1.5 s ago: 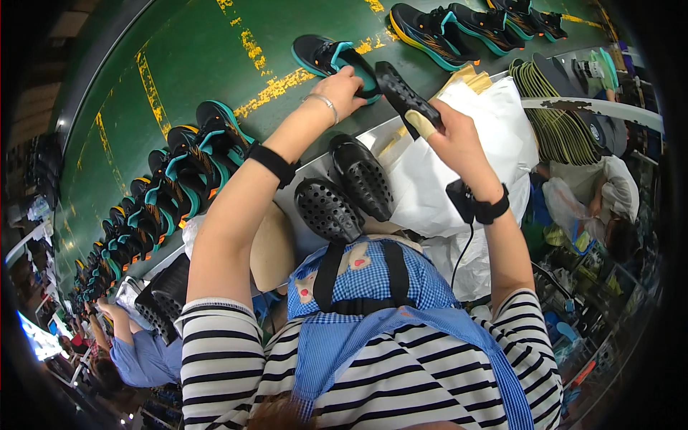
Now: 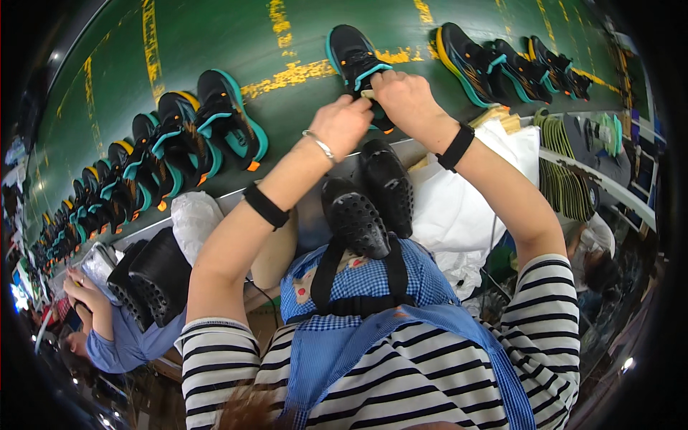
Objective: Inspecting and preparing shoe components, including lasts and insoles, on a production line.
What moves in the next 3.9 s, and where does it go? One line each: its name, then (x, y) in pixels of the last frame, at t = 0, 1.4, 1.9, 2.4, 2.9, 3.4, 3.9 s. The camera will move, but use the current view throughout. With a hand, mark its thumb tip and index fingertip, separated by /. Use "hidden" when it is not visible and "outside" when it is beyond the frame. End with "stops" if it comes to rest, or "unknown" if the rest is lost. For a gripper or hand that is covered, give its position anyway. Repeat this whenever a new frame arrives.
black and teal sneaker: (358, 69) (239, 195) stops
tan shoe form wrapped in white paper: (196, 223) (197, 223) (198, 244) (192, 275) (199, 280) (222, 263) (244, 254)
left hand: (366, 128)/(368, 117) (204, 230)/(172, 221) (179, 241)/(178, 228) (165, 266)/(165, 248) (190, 305)/(159, 287) (218, 246)/(204, 238) (212, 270)/(206, 265)
right hand: (381, 94)/(384, 89) (368, 262)/(364, 240) (303, 291)/(292, 273) (237, 286)/(189, 272) (254, 303)/(231, 255) (248, 313)/(234, 258) (265, 283)/(258, 241)

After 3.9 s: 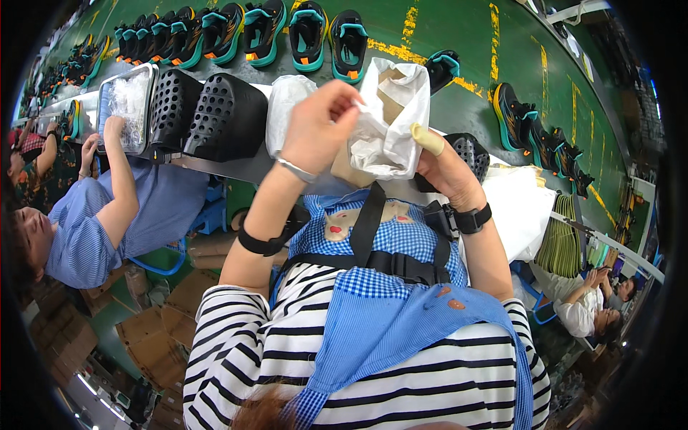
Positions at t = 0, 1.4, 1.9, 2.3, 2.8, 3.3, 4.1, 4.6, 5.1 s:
tan shoe form wrapped in white paper: (389, 118) (363, 93) (376, 126) (392, 162) (390, 157) (372, 125) (387, 121) (439, 144) (451, 193)
left hand: (354, 113)/(357, 104) (409, 118)/(409, 104) (370, 94)/(367, 74) (373, 128)/(389, 111) (366, 156)/(374, 130) (357, 134)/(364, 103) (336, 106)/(365, 90) (379, 139)/(388, 116) (448, 226)/(429, 169)
right hand: (417, 130)/(393, 124) (396, 160)/(402, 117) (386, 166)/(401, 114) (422, 115)/(413, 105) (454, 118)/(447, 107) (387, 217)/(378, 210) (414, 183)/(437, 108) (484, 159)/(465, 119) (476, 202)/(467, 150)

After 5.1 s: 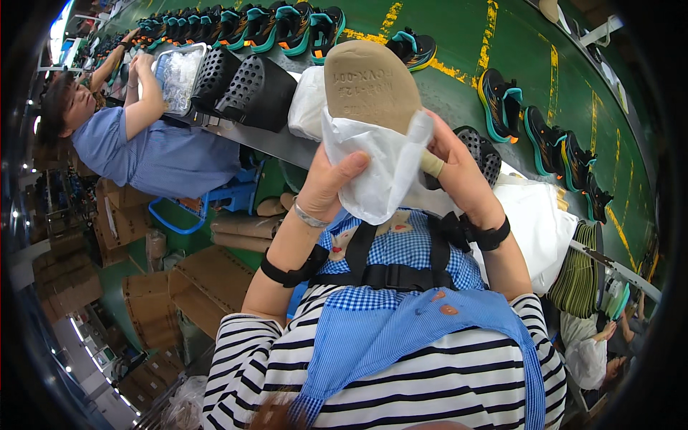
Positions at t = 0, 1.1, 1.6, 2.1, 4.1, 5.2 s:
tan shoe form wrapped in white paper: (373, 129) (391, 186) (397, 192) (406, 195) (426, 202) (427, 219)
left hand: (362, 154)/(373, 124) (398, 211)/(391, 169) (392, 210)/(394, 178) unknown
right hand: (415, 152)/(412, 107) (435, 230)/(428, 194) (439, 231)/(431, 200) (445, 236)/(439, 206) (576, 412)/(577, 422) unknown

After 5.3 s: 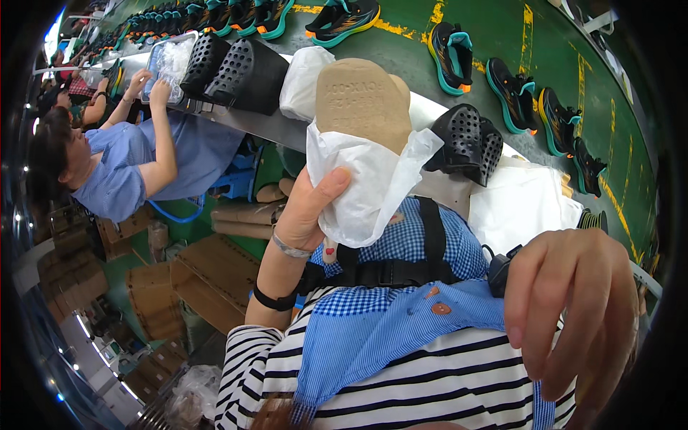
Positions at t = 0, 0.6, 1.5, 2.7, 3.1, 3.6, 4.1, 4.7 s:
tan shoe form wrapped in white paper: (361, 150) (305, 130) (176, 99) (202, 101) stops
left hand: (346, 167)/(357, 143) (252, 147)/(285, 122) (167, 111)/(177, 105) (190, 110)/(203, 102) stops
right hand: (574, 393)/(571, 411) (531, 365)/(509, 361) (300, 229)/(289, 196) (234, 224)/(241, 192) (238, 226)/(239, 190) (233, 216)/(237, 187) (236, 223)/(232, 187) (237, 221)/(232, 185)

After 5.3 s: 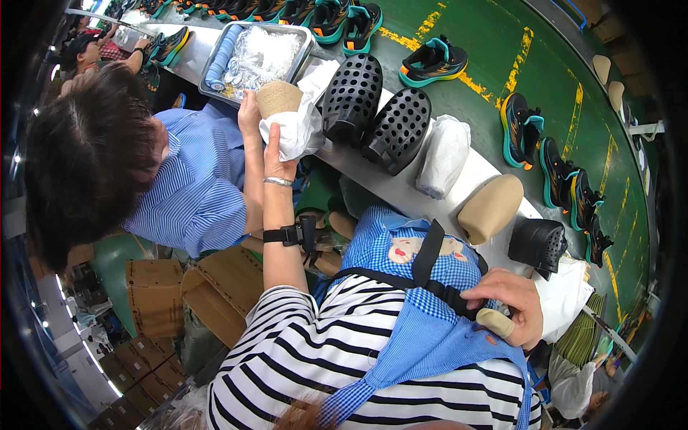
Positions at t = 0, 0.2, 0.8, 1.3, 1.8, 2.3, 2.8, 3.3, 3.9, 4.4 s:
tan shoe form wrapped in white paper: (287, 119) (288, 120) (287, 119) (281, 125) (301, 166) (313, 179) (317, 184) (318, 186) (445, 225) (477, 215)
left hand: (273, 125)/(281, 116) (276, 127)/(279, 115) (273, 126)/(279, 119) (266, 135)/(272, 126) (275, 168)/(288, 159) (288, 181)/(294, 173) (292, 185)/(297, 177) (294, 188)/(300, 178) (431, 230)/(424, 213) (461, 239)/(464, 217)

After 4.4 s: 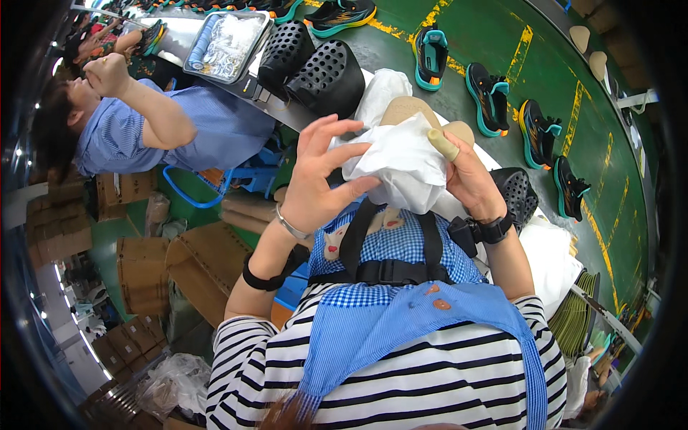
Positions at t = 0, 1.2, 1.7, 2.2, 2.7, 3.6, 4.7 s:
tan shoe form wrapped in white paper: (403, 156) (396, 163) (396, 195) (438, 214) (403, 229) (375, 237) (418, 256)
left hand: (368, 178)/(368, 152) (393, 107)/(386, 102) (395, 126)/(383, 124) (408, 169)/(409, 166) (371, 185)/(378, 180) (348, 249)/(319, 238) (379, 235)/(391, 217)
right hand: (437, 135)/(416, 130) (501, 112)/(478, 117) (482, 180)/(452, 142) (469, 153)/(458, 132) (424, 197)/(423, 165) (389, 196)/(375, 180) (435, 220)/(421, 187)

